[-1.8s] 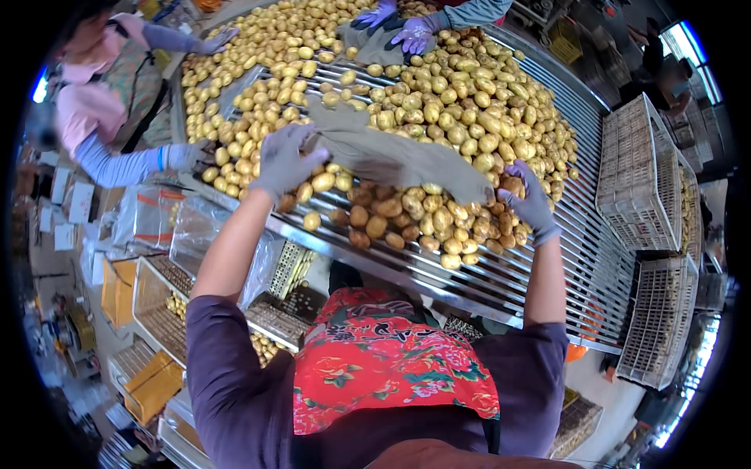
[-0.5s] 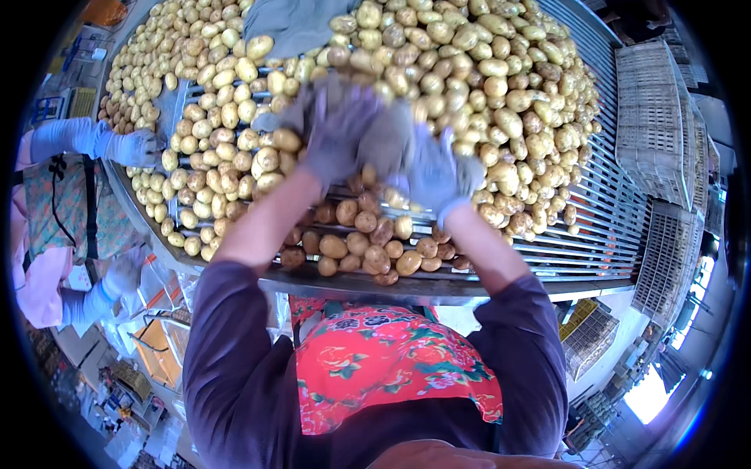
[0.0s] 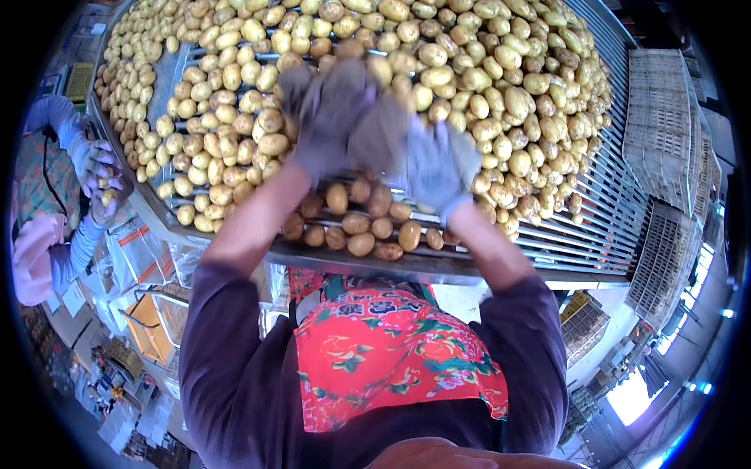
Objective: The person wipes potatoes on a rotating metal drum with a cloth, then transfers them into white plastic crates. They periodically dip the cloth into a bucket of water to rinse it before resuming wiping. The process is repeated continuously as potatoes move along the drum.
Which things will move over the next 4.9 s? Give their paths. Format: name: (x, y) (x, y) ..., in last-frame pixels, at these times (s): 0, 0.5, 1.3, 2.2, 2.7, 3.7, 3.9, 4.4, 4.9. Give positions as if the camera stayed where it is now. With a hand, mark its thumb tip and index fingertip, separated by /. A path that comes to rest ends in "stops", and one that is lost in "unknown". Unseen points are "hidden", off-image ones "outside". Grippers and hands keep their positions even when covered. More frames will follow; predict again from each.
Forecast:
grey wiping cloth: (366, 127) (354, 112) (329, 125) (419, 39) (393, 73) (392, 138) (410, 82) (343, 57) (355, 97)
grey wiping cloth: (460, 155) (449, 185) (421, 138) (536, 66) (494, 106) (467, 157) (491, 106) hidden hidden
left hand: (361, 139)/(368, 92) (373, 138)/(381, 101) (317, 162)/(322, 128) (395, 52)/(415, 23) (375, 105)/(391, 62) (382, 195)/(400, 163) (406, 107)/(404, 68) (312, 49)/(312, 12) (324, 103)/(329, 66)
right hand: (399, 175)/(399, 138) (401, 169)/(418, 139) (373, 158)/(354, 131) (455, 86)/(459, 47) (420, 135)/(425, 94) (410, 204)/(404, 174) (426, 127)/(429, 91) (368, 96)/(379, 59) (385, 131)/(379, 109)

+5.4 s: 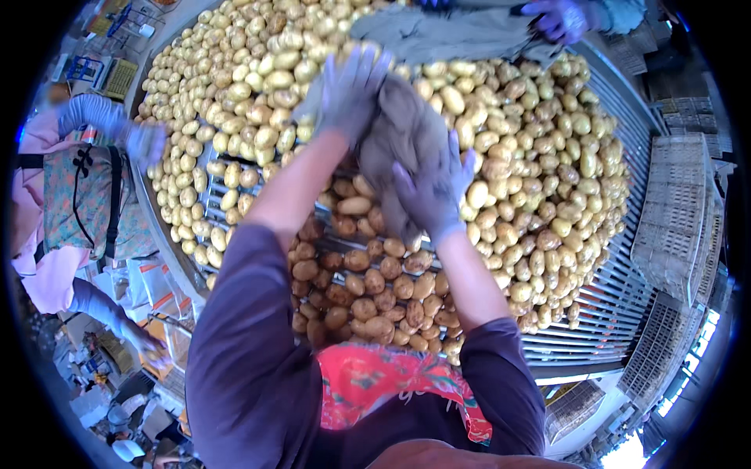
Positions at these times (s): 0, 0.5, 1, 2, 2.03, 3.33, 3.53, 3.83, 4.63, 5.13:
grey wiping cloth: (397, 138) (378, 161) (476, 178) (517, 256) (528, 262) (480, 290) (478, 214) (478, 265) (503, 250) (486, 261)
grey wiping cloth: hidden hidden hidden hidden hidden (544, 299) (545, 237) (540, 281) (552, 234) (531, 224)
left hand: (374, 88)/(389, 60) (365, 138)/(376, 113) (490, 126)/(504, 106) (505, 204)/(517, 188) (525, 207)/(540, 189) (464, 303)/(472, 280) (475, 235)/(474, 207) (435, 304)/(441, 285) (496, 263)/(512, 237) (488, 267)/(489, 243)
right hand: (400, 163)/(430, 132) (380, 225)/(389, 198) (496, 205)/(526, 182) (522, 297)/(526, 279) (542, 303)/(547, 282) (497, 321)/(497, 293) (489, 247)/(499, 214) (500, 303)/(502, 283) (503, 275)/(516, 239) (493, 265)/(504, 234)

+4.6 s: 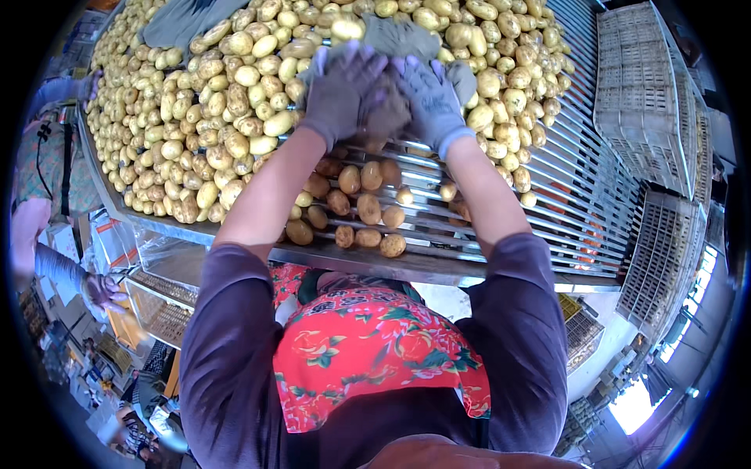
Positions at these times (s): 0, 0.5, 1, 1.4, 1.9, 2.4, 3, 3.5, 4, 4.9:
grey wiping cloth: (381, 94) (358, 106) (203, 145) (225, 65) (207, 110) (298, 40) (257, 165) (124, 175) (174, 130) (211, 81)
grey wiping cloth: (444, 68) (408, 59) (372, 70) (372, 70) (372, 70) outside hidden hidden hidden hidden
left hand: (375, 110)/(384, 74) (351, 103)/(345, 77) (180, 188)/(175, 159) (218, 85)/(207, 63) (244, 153)/(226, 123) (271, 53)/(238, 14) (253, 147)/(258, 112) (115, 170)/(103, 164) (165, 119)/(156, 96) (192, 78)/(178, 56)
right hand: (398, 131)/(395, 80) (378, 118)/(379, 78) (269, 159)/(254, 134) (244, 98)/(240, 63) (245, 131)/(229, 115) unknown

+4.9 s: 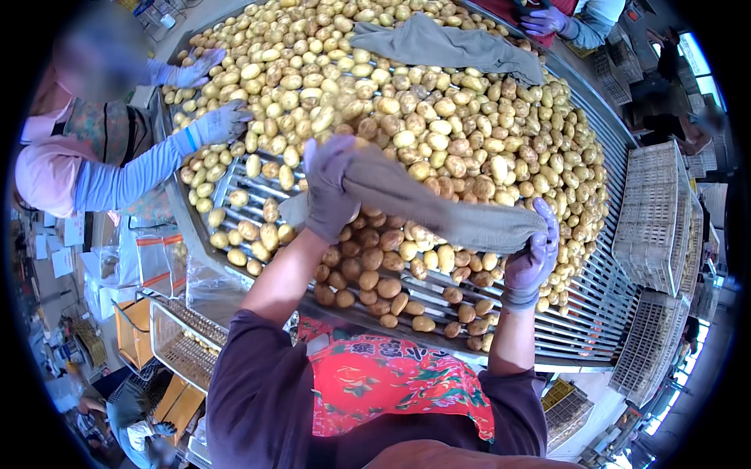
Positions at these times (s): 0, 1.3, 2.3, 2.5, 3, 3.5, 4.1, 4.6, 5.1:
grey wiping cloth: (422, 209) (457, 105) (441, 187) (551, 166) (513, 170) (475, 219) (577, 313) (503, 268) (484, 244)
left hand: (374, 177)/(367, 147) (434, 67)/(436, 54) (418, 172)/(426, 159) (517, 146)/(533, 126) (493, 193)/(496, 173) (468, 241)/(463, 220) (550, 337)/(549, 326) (472, 292)/(472, 273) (477, 272)/(464, 234)
right hand: (537, 233)/(532, 204) (473, 153)/(481, 137) (478, 231)/(483, 213) (574, 211)/(588, 197) (527, 190)/(536, 168) (513, 222)/(512, 203) (600, 289)/(607, 280) (500, 212)/(513, 192) (495, 257)/(501, 233)

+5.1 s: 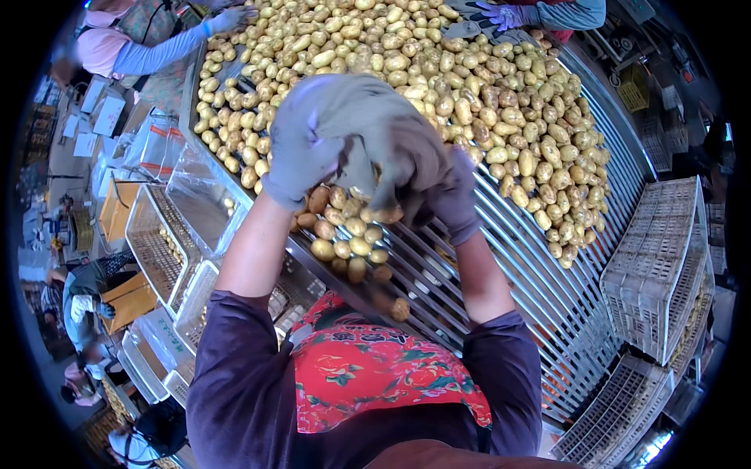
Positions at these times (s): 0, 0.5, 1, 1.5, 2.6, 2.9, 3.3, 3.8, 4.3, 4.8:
grey wiping cloth: (381, 135) (392, 68) (370, 90) (385, 101) (342, 83) (406, 87) (394, 132) (496, 103) (462, 105) (428, 131)
left hand: (342, 134)/(333, 90) (361, 85)/(364, 58) (343, 119)/(353, 94) (349, 101)/(355, 85) (320, 72)/(324, 54) (405, 75)/(414, 64) (379, 113)/(386, 102) (497, 77)/(506, 68) (439, 99)/(454, 92) (403, 118)/(415, 105)
right hand: (416, 182)/(428, 155) (396, 111)/(408, 91) (380, 129)/(388, 97) (399, 134)/(408, 114) (365, 118)/(378, 90) (432, 108)/(445, 90) (414, 153)/(417, 126) (504, 126)/(527, 106) (457, 141)/(470, 128) (414, 177)/(441, 152)

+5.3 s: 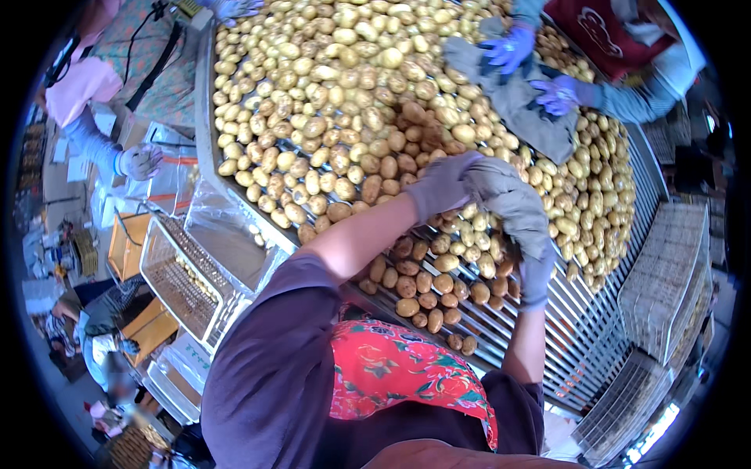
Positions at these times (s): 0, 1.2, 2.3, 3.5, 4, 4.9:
grey wiping cloth: (507, 197) (431, 118) (412, 218) (495, 222) (584, 279) (508, 256)
left hand: (468, 189)/(479, 163) (417, 95)/(419, 73) (398, 191)/(411, 171) (482, 216)/(503, 204) (569, 288)/(575, 273) (487, 308)/(483, 293)
right hand: (512, 241)/(517, 221) (448, 183)/(464, 143) (436, 235)/(443, 216) (492, 257)/(515, 239) (624, 311)/(633, 301) (532, 210)/(545, 190)

